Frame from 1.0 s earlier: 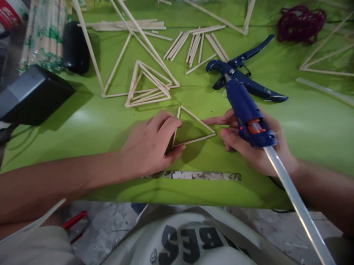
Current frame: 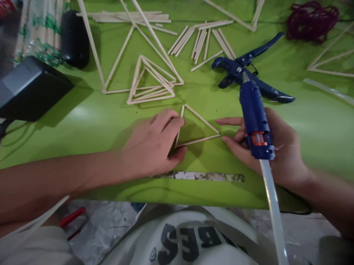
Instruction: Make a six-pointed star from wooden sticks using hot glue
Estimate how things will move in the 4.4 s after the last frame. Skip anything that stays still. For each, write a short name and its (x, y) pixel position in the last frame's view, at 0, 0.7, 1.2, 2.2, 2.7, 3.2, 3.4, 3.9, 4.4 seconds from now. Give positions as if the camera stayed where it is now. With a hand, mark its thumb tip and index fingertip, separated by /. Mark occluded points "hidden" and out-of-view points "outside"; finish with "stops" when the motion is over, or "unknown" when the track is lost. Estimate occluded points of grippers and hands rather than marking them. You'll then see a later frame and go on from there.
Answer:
blue hot glue gun: (254, 118) (254, 113) (247, 114) (232, 104) (231, 97) (265, 109) (289, 117) (301, 128) (278, 141)
right hand: (219, 142)/(239, 131) (217, 136)/(240, 127) (217, 140)/(235, 129) (224, 133)/(232, 121) (219, 114)/(224, 100) unknown

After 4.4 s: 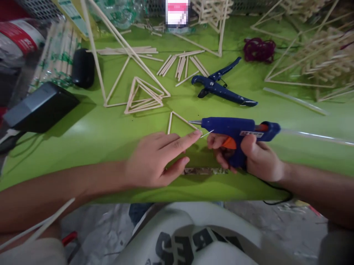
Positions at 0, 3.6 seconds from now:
blue hot glue gun: (238, 132) (252, 138)
left hand: (184, 156)/(208, 137) (166, 128)/(168, 134)
right hand: (245, 137)/(215, 149) (238, 152)/(241, 153)

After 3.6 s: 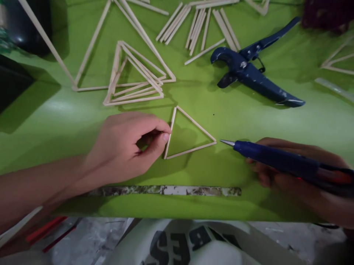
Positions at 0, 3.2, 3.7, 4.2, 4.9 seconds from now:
blue hot glue gun: (293, 162) (298, 168) stops
right hand: (266, 177)/(268, 177) (259, 178)/(262, 178) (261, 183)/(265, 181) (261, 178)/(266, 181) (262, 182)/(264, 183)

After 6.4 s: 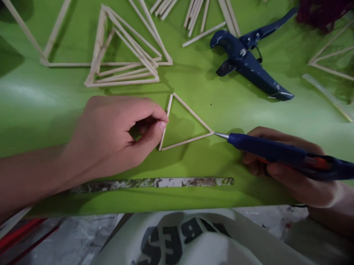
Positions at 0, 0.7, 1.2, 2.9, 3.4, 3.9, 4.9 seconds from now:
blue hot glue gun: (290, 156) (288, 158) (293, 154) (319, 158) hidden hidden (248, 79)
left hand: (160, 119)/(163, 128) (160, 118)/(162, 128) (158, 118)/(163, 128) (158, 120)/(162, 128) (162, 120)/(160, 126) (158, 115)/(163, 111) (158, 120)/(166, 117)
right hand: (261, 171)/(250, 164) (258, 175)/(252, 166) (278, 175)/(254, 144) (317, 186)/(266, 154) unknown

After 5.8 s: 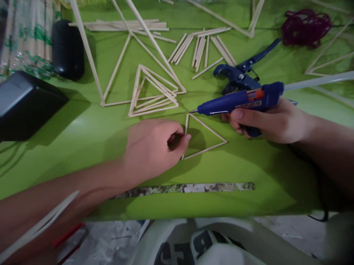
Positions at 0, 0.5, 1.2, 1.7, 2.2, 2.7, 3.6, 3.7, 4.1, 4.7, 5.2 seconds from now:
left hand: (185, 135)/(175, 146) (178, 136)/(178, 145) stops
right hand: (227, 115)/(233, 125) (228, 117)/(234, 126) (228, 117)/(233, 126) (229, 117)/(234, 126) (231, 117)/(237, 126) (233, 117)/(238, 127) (232, 117)/(231, 125) (233, 116)/(231, 125) (238, 112)/(234, 125) (230, 115)/(231, 124) (229, 116)/(231, 124)

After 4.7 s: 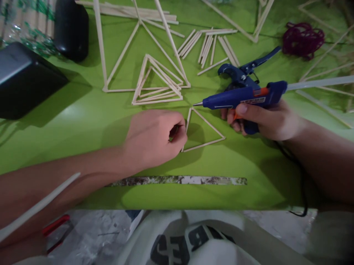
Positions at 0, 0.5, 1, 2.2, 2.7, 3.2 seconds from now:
blue hot glue gun: (247, 99) (246, 99) (246, 98) (253, 93) (254, 92) (259, 95)
left hand: (178, 129)/(178, 137) (178, 129)/(178, 137) (179, 129)/(180, 136) (180, 128)/(184, 130) (180, 128)/(185, 130) (179, 127)/(182, 133)
right hand: (233, 110)/(231, 121) (232, 110)/(230, 121) (231, 109)/(229, 120) (243, 98)/(228, 112) (244, 97)/(228, 112) (253, 100)/(230, 114)

